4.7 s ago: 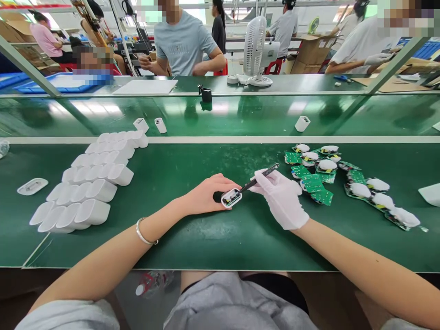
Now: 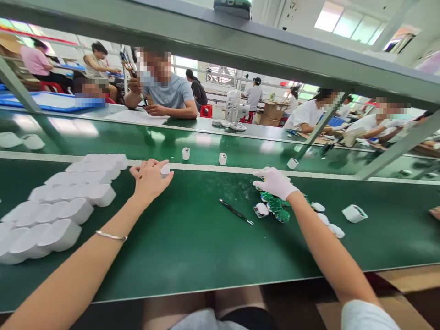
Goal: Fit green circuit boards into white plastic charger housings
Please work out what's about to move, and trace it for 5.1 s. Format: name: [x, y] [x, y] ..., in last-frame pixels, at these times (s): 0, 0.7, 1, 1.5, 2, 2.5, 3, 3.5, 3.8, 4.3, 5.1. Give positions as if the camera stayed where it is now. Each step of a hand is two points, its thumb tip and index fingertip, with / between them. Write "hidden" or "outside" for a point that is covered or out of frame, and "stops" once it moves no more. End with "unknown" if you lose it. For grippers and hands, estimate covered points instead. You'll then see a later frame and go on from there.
black tweezers: [236, 212] [236, 212] hidden hidden hidden hidden [241, 198] [237, 192] [238, 195] [238, 195] [244, 203]
white charger housing: [165, 170] [197, 187] [213, 202] [209, 204] [208, 207] [215, 213] [213, 207] [214, 201] [219, 206] [220, 207] [211, 210]
green circuit board with white cap: [261, 182] [244, 183] [227, 202] [220, 208] [215, 210] [218, 215] [212, 206] [213, 204] [217, 210] [218, 210] [210, 208]
left hand: [171, 173]/[167, 164] [201, 198]/[196, 180] [214, 213]/[221, 191] [212, 214]/[224, 195] [213, 217]/[223, 198] [217, 228]/[227, 204] [218, 207]/[218, 198] [217, 218]/[218, 201] [213, 221]/[221, 205] [212, 221]/[220, 205] [200, 207]/[202, 204]
right hand: [253, 185]/[252, 176] [245, 191]/[247, 178] [228, 221]/[231, 197] [225, 218]/[220, 207] [221, 223]/[215, 204] [222, 213]/[220, 212] [234, 201]/[234, 204] [231, 190]/[231, 195] [227, 196]/[229, 200] [223, 198]/[225, 203] [217, 216]/[211, 209]

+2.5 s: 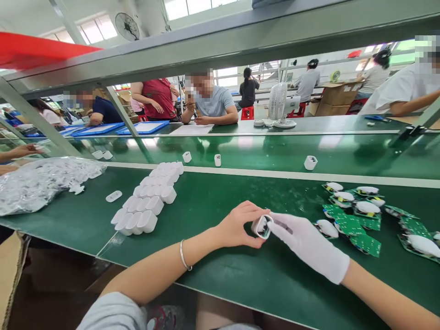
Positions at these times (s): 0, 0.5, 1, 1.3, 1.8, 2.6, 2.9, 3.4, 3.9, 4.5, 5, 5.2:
black tweezers: hidden [293, 210] [288, 203] [289, 207] [290, 208] [300, 220] stops
white charger housing: [262, 226] [261, 220] [261, 211] [266, 217] [267, 218] [258, 225] [252, 238] [275, 167] [264, 164] stops
white charger housing: [167, 193] [167, 193] [167, 193] [167, 193] [167, 193] [167, 193] [167, 193] [172, 187] hidden hidden [220, 186] [227, 187]
green circuit board with white cap: [264, 226] [257, 214] [257, 213] [261, 221] [262, 222] [255, 217] hidden hidden hidden hidden hidden hidden
green circuit board with white cap: [333, 187] [333, 187] [333, 187] [333, 187] [333, 187] [333, 187] [333, 187] [333, 187] [333, 187] [328, 179] [265, 219] [264, 213]
left hand: [263, 239]/[275, 214] [264, 216]/[263, 206] [263, 228]/[264, 209] [258, 230]/[267, 214] [257, 230]/[266, 213] [243, 212]/[246, 210] [195, 190]/[195, 185] [189, 194]/[187, 186] [196, 191]/[201, 179] [224, 192]/[218, 183] [222, 193]/[217, 185] [230, 191]/[225, 179]
right hand: [269, 224]/[266, 222] [284, 212]/[284, 215] [280, 199]/[279, 204] [275, 205]/[277, 210] [270, 206]/[272, 212] [264, 226]/[255, 217] [257, 224]/[259, 235] [277, 162]/[279, 164] [320, 165]/[331, 166] [315, 179]/[324, 183] [269, 228]/[265, 208] [273, 223]/[272, 205]

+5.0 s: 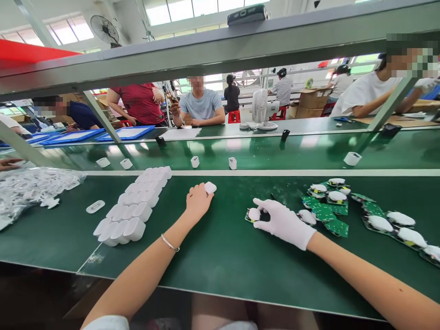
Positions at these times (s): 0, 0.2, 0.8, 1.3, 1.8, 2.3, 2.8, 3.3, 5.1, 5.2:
white charger housing: [210, 188] [216, 189] [225, 195] [229, 196] [233, 199] [229, 204] [240, 208] [245, 213] [250, 220] [249, 221]
left hand: [212, 195]/[206, 188] [219, 192]/[214, 181] [232, 202]/[227, 189] [234, 206]/[230, 190] [236, 209]/[236, 192] [240, 208]/[236, 203] [244, 216]/[251, 192] [246, 217]/[254, 197] [253, 235]/[255, 214] [253, 234]/[255, 207]
right hand: [257, 223]/[253, 205] [260, 219]/[258, 202] [257, 221]/[253, 212] [271, 223]/[265, 202] [268, 222]/[255, 221] [258, 219]/[258, 204] [254, 221]/[249, 211] [251, 222]/[245, 205] [285, 215]/[274, 208] [276, 216]/[274, 212]

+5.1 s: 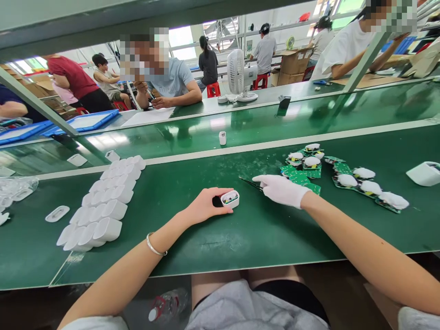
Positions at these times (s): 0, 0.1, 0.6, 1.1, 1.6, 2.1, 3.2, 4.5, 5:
black tweezers: [253, 182] [252, 185] [260, 167] [251, 176] [252, 175] [247, 176] [250, 179] [257, 188] [257, 188]
white charger housing: [230, 199] [231, 199] [233, 200] [233, 199] [234, 198] [235, 200] [227, 202] hidden [175, 222]
left hand: [233, 213]/[235, 192] [233, 212]/[234, 185] [233, 214]/[236, 192] [237, 216]/[237, 195] [239, 217]/[237, 205] [238, 216]/[238, 204] [233, 216]/[238, 195] [203, 186]/[211, 185] [178, 178]/[177, 176]
right hand: [264, 188]/[254, 183] [256, 191]/[254, 187] [258, 156]/[258, 167] [251, 165]/[252, 172] [247, 169]/[249, 175] [243, 170]/[246, 175] [250, 181]/[252, 186] [253, 165]/[247, 164] [232, 191]/[228, 183]

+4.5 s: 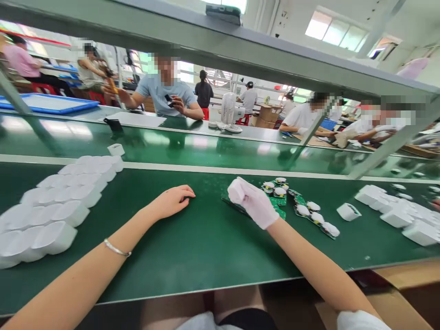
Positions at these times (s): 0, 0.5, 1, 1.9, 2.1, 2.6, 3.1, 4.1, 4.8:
white charger housing: [236, 191] [203, 213] [219, 162] [216, 156] stops
white charger housing: hidden hidden [105, 173] [169, 183] [174, 184] [191, 192] [190, 192] [212, 214] [212, 213]
green circuit board with white cap: hidden hidden hidden [267, 187] [270, 186] [258, 188] [267, 188] [225, 212] [222, 211]
left hand: [189, 199]/[196, 199] [163, 188]/[161, 186] [129, 183]/[120, 170] [175, 185]/[173, 178] [178, 187]/[178, 177] [196, 198]/[194, 184] [197, 196]/[195, 184] [222, 228]/[220, 203] [219, 222]/[222, 203]
right hand: [242, 185]/[236, 184] [219, 206]/[215, 199] [226, 160]/[226, 158] [268, 180]/[267, 180] [266, 187]/[268, 180] [254, 190]/[254, 182] [265, 192]/[263, 184] [221, 224]/[224, 209] [226, 217]/[223, 215]

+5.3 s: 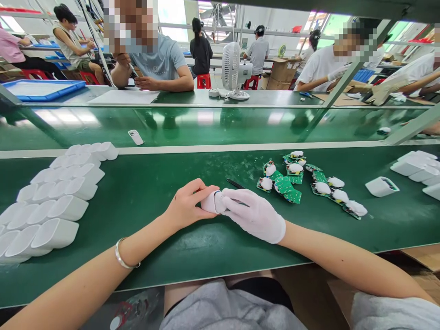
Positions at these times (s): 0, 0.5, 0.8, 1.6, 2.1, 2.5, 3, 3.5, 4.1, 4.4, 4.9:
black tweezers: [239, 187] [239, 187] [239, 187] [244, 190] [243, 183] [242, 183] [241, 182] [243, 180] [244, 180] [244, 180] [250, 185]
white charger housing: [210, 202] [209, 201] [212, 204] [216, 200] [221, 206] [221, 205] [222, 206] [221, 206] [222, 206] stops
left hand: [217, 204]/[220, 191] [216, 203]/[218, 190] [217, 205]/[221, 194] [219, 215]/[223, 196] [223, 222]/[229, 199] [223, 222]/[230, 200] [224, 222]/[233, 201] [225, 223]/[232, 202] [225, 223]/[233, 202] [225, 222]/[232, 202] [216, 225]/[225, 198]
right hand: [227, 209]/[217, 207] [228, 208]/[219, 203] [225, 211]/[217, 209] [244, 193]/[246, 192] [235, 179]/[239, 185] [230, 183]/[233, 189] [230, 181]/[234, 190] [230, 180]/[235, 190] [231, 179]/[236, 189] [232, 179]/[237, 188] [238, 176]/[251, 189]

